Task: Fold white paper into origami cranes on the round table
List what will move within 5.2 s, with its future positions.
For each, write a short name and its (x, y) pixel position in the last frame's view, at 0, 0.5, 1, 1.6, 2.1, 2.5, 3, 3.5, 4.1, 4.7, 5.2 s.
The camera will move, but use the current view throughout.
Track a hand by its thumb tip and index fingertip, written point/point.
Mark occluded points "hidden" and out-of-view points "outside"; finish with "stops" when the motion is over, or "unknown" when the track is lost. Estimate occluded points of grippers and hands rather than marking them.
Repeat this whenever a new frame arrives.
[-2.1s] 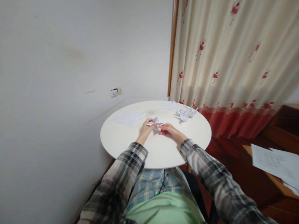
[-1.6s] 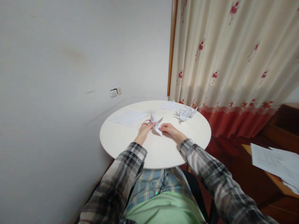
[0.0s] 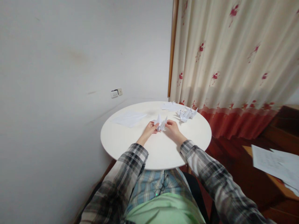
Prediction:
right hand: (163, 124)/(163, 124) (163, 128)/(164, 128) (163, 126)/(164, 126) (164, 123)/(165, 123) (162, 127)/(164, 126) (163, 124)/(164, 123) (166, 120)/(166, 118) (165, 123)/(165, 123) (164, 123)/(165, 122) (165, 119)/(161, 128) (162, 126)/(160, 127)

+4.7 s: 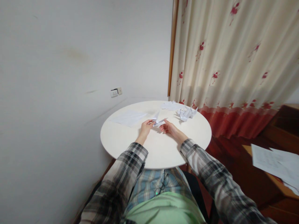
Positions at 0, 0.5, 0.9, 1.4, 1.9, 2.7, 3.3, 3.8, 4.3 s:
right hand: (165, 119)/(160, 127) (162, 125)/(160, 126) (160, 128)/(159, 128) (160, 128)/(159, 127) (161, 126)/(160, 128) (161, 125)/(159, 127) (162, 125)/(158, 127) (161, 126)/(159, 127) (162, 129)/(161, 128)

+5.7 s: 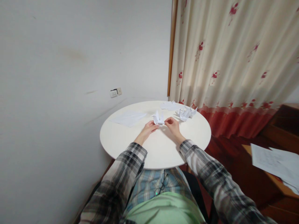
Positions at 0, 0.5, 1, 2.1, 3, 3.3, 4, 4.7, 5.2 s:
white origami crane: (158, 120) (156, 121) (157, 121) (162, 125) stops
left hand: (159, 125)/(158, 123) (157, 126)/(155, 123) (159, 127)/(157, 123) (162, 130)/(161, 126) stops
right hand: (166, 122)/(165, 122) (165, 123)/(163, 124) (165, 123)/(162, 124) (172, 119)/(168, 118) (167, 121)/(164, 119) (165, 123)/(163, 121) (167, 123)/(166, 124) (166, 126)/(165, 126) (164, 126)/(162, 126)

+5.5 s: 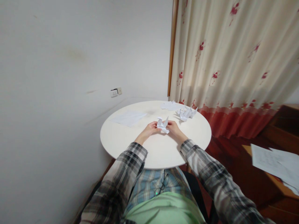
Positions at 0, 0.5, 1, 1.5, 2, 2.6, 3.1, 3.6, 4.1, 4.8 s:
left hand: (162, 130)/(161, 125) (162, 131)/(161, 125) (162, 131)/(161, 125) (162, 131)/(160, 125) (161, 130)/(160, 124) (161, 129)/(159, 125) (161, 130)/(159, 125) (158, 126)/(155, 122) (159, 127)/(156, 123) (159, 128)/(158, 123)
right hand: (164, 125)/(162, 124) (166, 125)/(163, 125) (166, 125)/(163, 126) (166, 126)/(164, 127) (166, 127)/(167, 128) (166, 127)/(167, 128) (166, 125)/(167, 128) (167, 122)/(167, 124) (166, 127)/(162, 123) (164, 124)/(162, 124)

